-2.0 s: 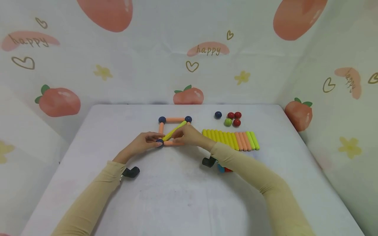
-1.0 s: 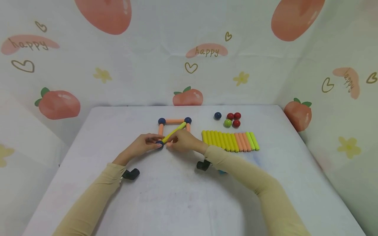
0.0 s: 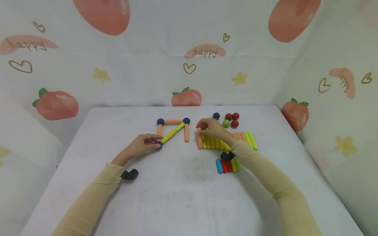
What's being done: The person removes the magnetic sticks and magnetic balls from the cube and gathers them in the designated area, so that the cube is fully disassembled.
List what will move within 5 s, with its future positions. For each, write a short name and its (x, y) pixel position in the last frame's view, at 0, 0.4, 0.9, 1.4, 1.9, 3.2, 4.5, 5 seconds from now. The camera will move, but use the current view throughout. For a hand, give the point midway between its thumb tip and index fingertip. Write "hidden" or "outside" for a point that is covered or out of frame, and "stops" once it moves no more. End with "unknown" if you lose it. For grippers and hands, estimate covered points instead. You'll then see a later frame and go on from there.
pink magnetic stick: (159, 132) (159, 132) (159, 132) (159, 133) (157, 140) (163, 147) stops
pink magnetic stick: (174, 122) (174, 122) (174, 122) (173, 122) (159, 124) (150, 134) stops
pink magnetic stick: (187, 133) (187, 133) (187, 133) (186, 133) (178, 125) (163, 123) stops
short lime green magnetic stick: (181, 127) (181, 127) (181, 127) (180, 127) (169, 124) (157, 129) stops
dark blue magnetic ball: (158, 144) (158, 144) (158, 146) (158, 146) (168, 148) (181, 139) (212, 123) (214, 122)
dark blue magnetic ball: (186, 121) (186, 121) (186, 121) (186, 121) (169, 116) (150, 123) stops
dark blue magnetic ball: (161, 122) (161, 122) (161, 122) (160, 123) (149, 131) (147, 146) stops
left hand: (159, 142) (159, 143) (157, 137) (160, 122) (148, 129) (146, 145) stops
right hand: (196, 131) (194, 131) (188, 131) (153, 148) (161, 151) (174, 144) (209, 122) (213, 122)

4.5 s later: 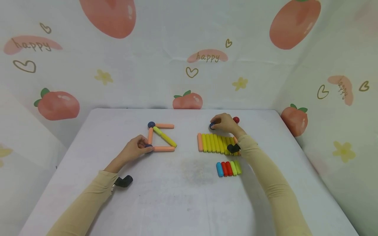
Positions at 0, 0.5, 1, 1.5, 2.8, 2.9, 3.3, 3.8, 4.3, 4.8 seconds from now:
pink magnetic stick: (164, 149) (164, 149) (164, 149) (164, 149) (164, 150) (164, 150) (167, 152) (175, 147) (192, 140) (195, 141)
right hand: (210, 125) (213, 125) (205, 119) (161, 144) (154, 149) (154, 149) (156, 148) (168, 139) (187, 132) (191, 132)

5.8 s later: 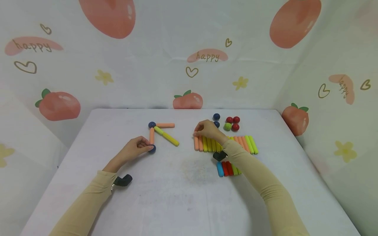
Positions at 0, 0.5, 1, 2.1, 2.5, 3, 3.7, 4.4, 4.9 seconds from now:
long yellow magnetic stick: (171, 140) (171, 140) (171, 140) (171, 141) (171, 140) (178, 137) (191, 139) (192, 142) (193, 142)
right hand: (193, 134) (193, 134) (179, 126) (162, 135) (164, 134) (175, 128) (187, 131) (189, 134) (189, 134)

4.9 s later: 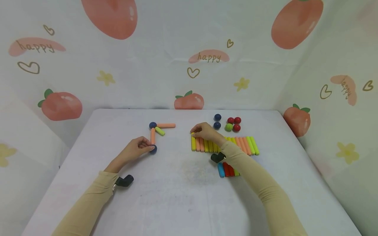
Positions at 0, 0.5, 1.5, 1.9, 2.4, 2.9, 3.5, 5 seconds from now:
pink magnetic stick: (167, 125) (167, 125) (164, 126) (164, 126) (163, 126) (164, 124) (182, 128) (189, 142)
right hand: (190, 134) (190, 133) (158, 123) (156, 125) (155, 126) (157, 124) (177, 121) (186, 134)

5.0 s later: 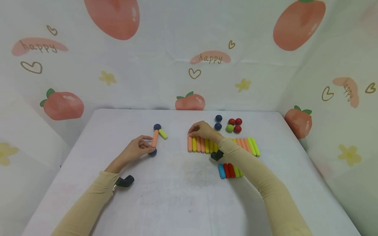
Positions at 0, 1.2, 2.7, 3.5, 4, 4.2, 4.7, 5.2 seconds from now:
short lime green magnetic stick: (163, 134) (163, 134) (167, 135) (212, 151) (247, 164) (246, 169) stops
right hand: (187, 135) (159, 131) (162, 132) (208, 146) (242, 159) (243, 164) (241, 164) (240, 165)

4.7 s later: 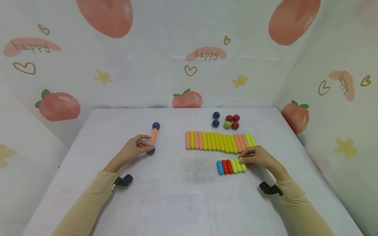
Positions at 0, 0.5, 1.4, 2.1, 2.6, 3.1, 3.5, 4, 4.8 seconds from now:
dark blue magnetic ball: (156, 126) (156, 125) (157, 126) (158, 126) (158, 125) (158, 125) (159, 124) (164, 119) (207, 108)
right hand: (239, 161) (238, 162) (211, 133) (153, 122) (154, 124) (153, 124) (156, 122) (161, 118) (205, 107)

